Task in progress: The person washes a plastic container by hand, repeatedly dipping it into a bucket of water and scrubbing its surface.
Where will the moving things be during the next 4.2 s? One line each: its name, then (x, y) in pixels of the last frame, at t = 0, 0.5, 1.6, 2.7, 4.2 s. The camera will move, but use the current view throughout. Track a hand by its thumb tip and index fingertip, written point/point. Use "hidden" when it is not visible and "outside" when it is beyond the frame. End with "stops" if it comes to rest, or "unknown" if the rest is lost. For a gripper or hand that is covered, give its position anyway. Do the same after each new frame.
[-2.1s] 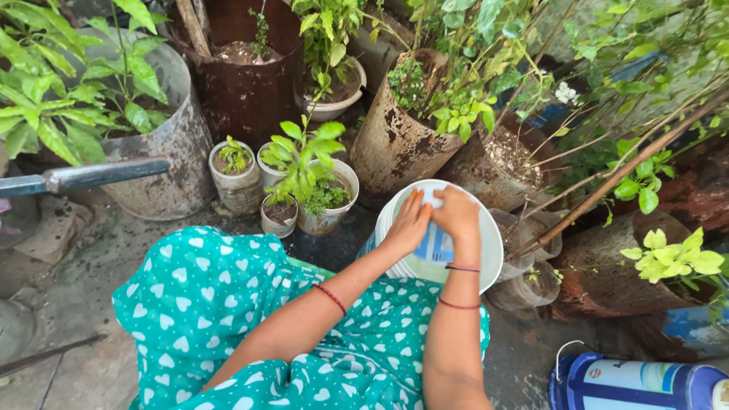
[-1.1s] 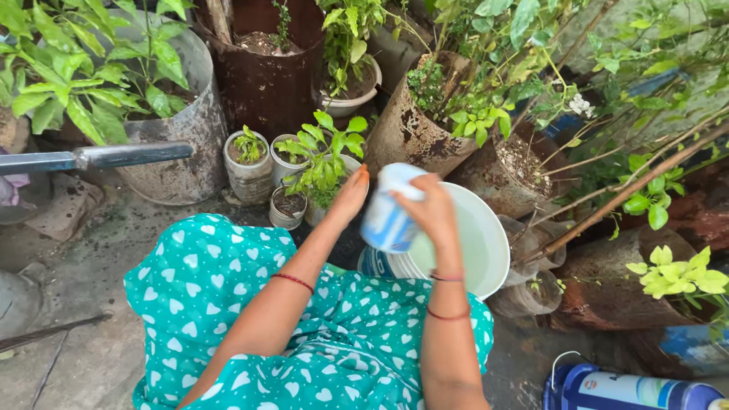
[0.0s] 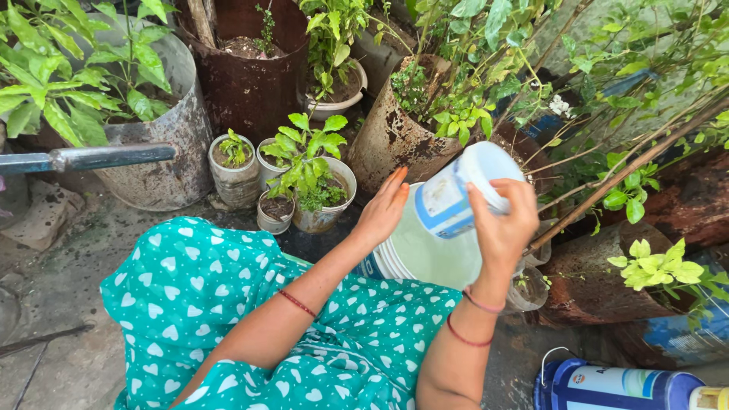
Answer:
small white and blue plastic container: (467, 191) (452, 173) (452, 225) (658, 205) (561, 215)
left hand: (404, 186)/(403, 169) (424, 150)/(423, 136) (431, 164)/(429, 157) (502, 105)/(502, 58) (550, 190)/(563, 135)
right hand: (471, 189)/(491, 190) (452, 160)/(473, 154) (443, 199)/(464, 189) (576, 175)/(624, 184) (556, 211)/(608, 223)

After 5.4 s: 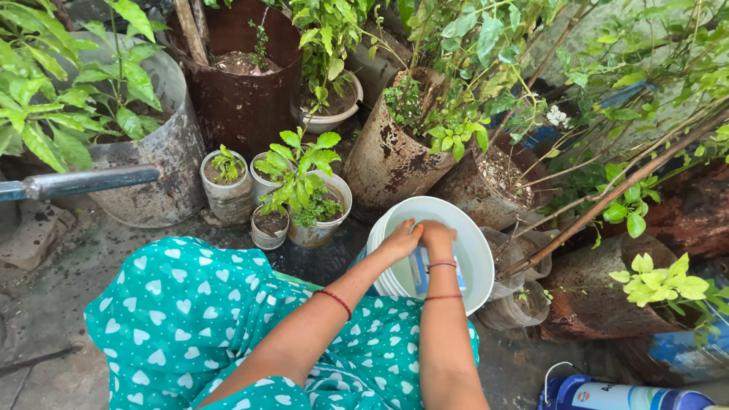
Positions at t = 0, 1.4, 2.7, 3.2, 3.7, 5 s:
small white and blue plastic container: (436, 268) (431, 225) (561, 241) (369, 189) (416, 269) (538, 255)
left hand: (422, 224)/(413, 217) (418, 178)/(421, 178) (488, 220)/(526, 185) (354, 147)/(361, 156) (414, 221)/(412, 220) (488, 334)/(557, 231)
right hand: (416, 235)/(421, 233) (430, 195)/(443, 193) (479, 214)/(525, 222) (358, 166)/(374, 155) (408, 235)/(414, 230) (495, 257)/(560, 252)

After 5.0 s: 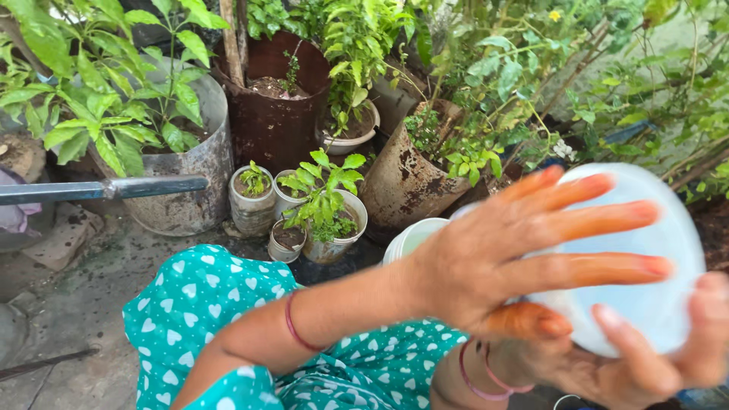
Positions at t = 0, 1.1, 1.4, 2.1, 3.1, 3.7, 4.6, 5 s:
small white and blue plastic container: (592, 260) (447, 297) (445, 279) (519, 238) (439, 271) (429, 268) (375, 243) (448, 277)
left hand: (560, 316)/(613, 238) (436, 244)/(431, 243) (436, 241)/(431, 242) (505, 226)/(504, 177) (411, 218)/(410, 222) (422, 245)/(418, 241) (356, 204)/(363, 210) (444, 227)/(443, 225)
right hand: (558, 259)/(609, 259) (427, 265)/(434, 261) (431, 248)/(431, 248) (518, 242)/(548, 254) (424, 245)/(441, 233) (422, 248)/(433, 238) (363, 241)/(379, 230) (436, 255)/(448, 244)

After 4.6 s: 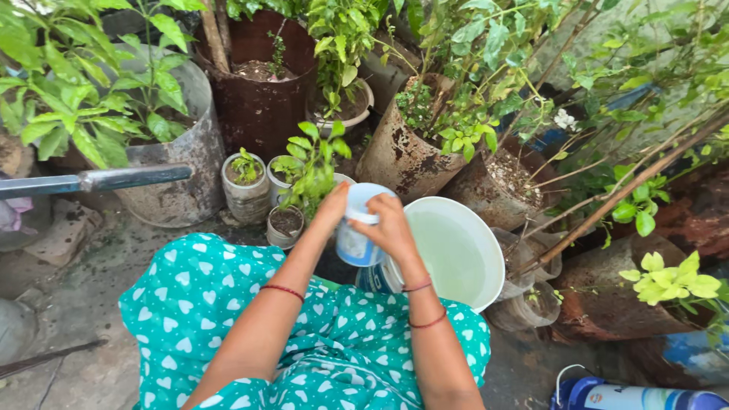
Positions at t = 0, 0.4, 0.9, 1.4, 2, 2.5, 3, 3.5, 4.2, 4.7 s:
small white and blue plastic container: (364, 225) (446, 256) (435, 253) (588, 231) (447, 259) (433, 253) (520, 197) (454, 233) (435, 260) (442, 237)
left hand: (348, 186)/(356, 192) (439, 205)/(439, 203) (432, 220)/(427, 216) (460, 173)/(456, 152) (443, 202)/(439, 197) (427, 220)/(425, 215) (433, 194)/(431, 182) (452, 167)/(451, 164) (424, 219)/(423, 217) (418, 211)/(415, 206)
right hand: (352, 224)/(368, 212) (432, 234)/(444, 223) (426, 236)/(438, 225) (597, 236)/(638, 260) (434, 232)/(449, 219) (424, 225)/(427, 215) (518, 203)/(547, 213) (444, 209)/(460, 195) (416, 235)/(419, 223) (433, 219)/(447, 212)

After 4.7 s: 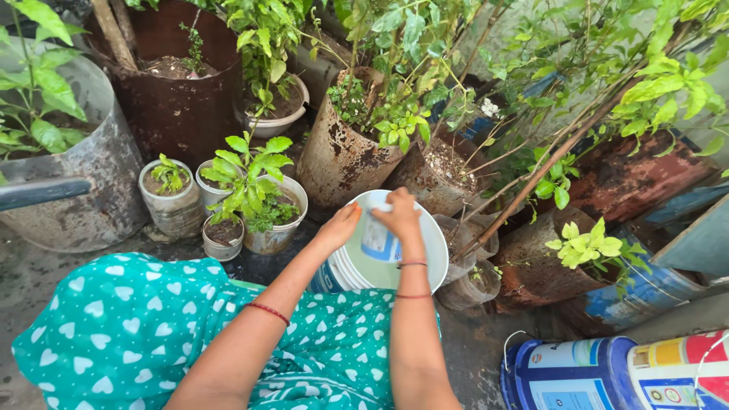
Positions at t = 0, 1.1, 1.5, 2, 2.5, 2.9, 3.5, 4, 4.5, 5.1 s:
small white and blue plastic container: (384, 231) (544, 130) (420, 232) (561, 195) (458, 223) (383, 256) (418, 208) (493, 218) (397, 231) (373, 257)
left hand: (358, 209)/(355, 204) (534, 102)/(529, 84) (426, 187)/(425, 181) (514, 145)/(533, 124) (487, 179)/(485, 171) (405, 222)/(401, 220) (410, 189)/(412, 178) (418, 131)/(427, 110) (392, 172)/(390, 173) (367, 222)/(365, 221)
right hand: (373, 215)/(386, 206) (557, 105)/(584, 102) (426, 210)/(434, 203) (564, 196)/(602, 206) (478, 204)/(483, 206) (407, 231)/(399, 236) (415, 206)/(423, 202) (507, 218)/(550, 219) (381, 210)/(395, 192) (363, 229)/(367, 219)

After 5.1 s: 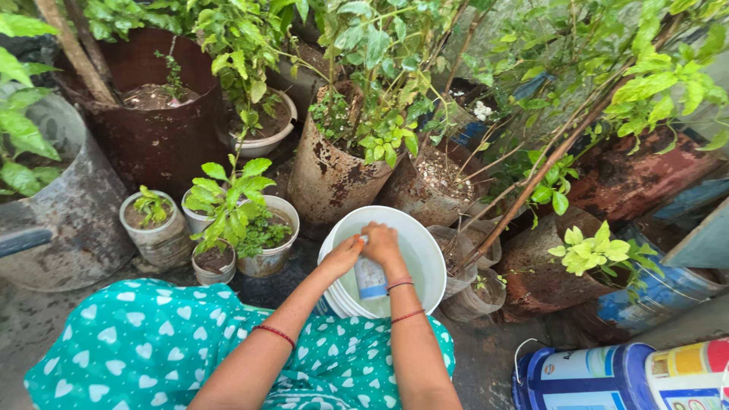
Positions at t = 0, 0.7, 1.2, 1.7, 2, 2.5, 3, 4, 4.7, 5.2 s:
small white and blue plastic container: (370, 273) (365, 242) (296, 178) (396, 278) (378, 278) (379, 216) (382, 265) (398, 268) (379, 249) (398, 240)
left hand: (362, 238)/(360, 236) (331, 192)/(335, 161) (268, 95)/(269, 83) (368, 232)/(364, 225) (364, 242)/(359, 233) (351, 227)/(350, 220) (350, 194)/(349, 152) (371, 223)/(369, 217) (358, 237)/(356, 233) (287, 184)/(292, 171)
right hand: (358, 245)/(362, 234) (365, 237)/(396, 246) (272, 154)/(283, 130) (368, 263)/(374, 245) (363, 257)/(361, 243) (379, 206)/(397, 201) (403, 269)/(442, 270) (369, 243)/(375, 229) (366, 230)/(374, 221) (432, 226)/(458, 218)

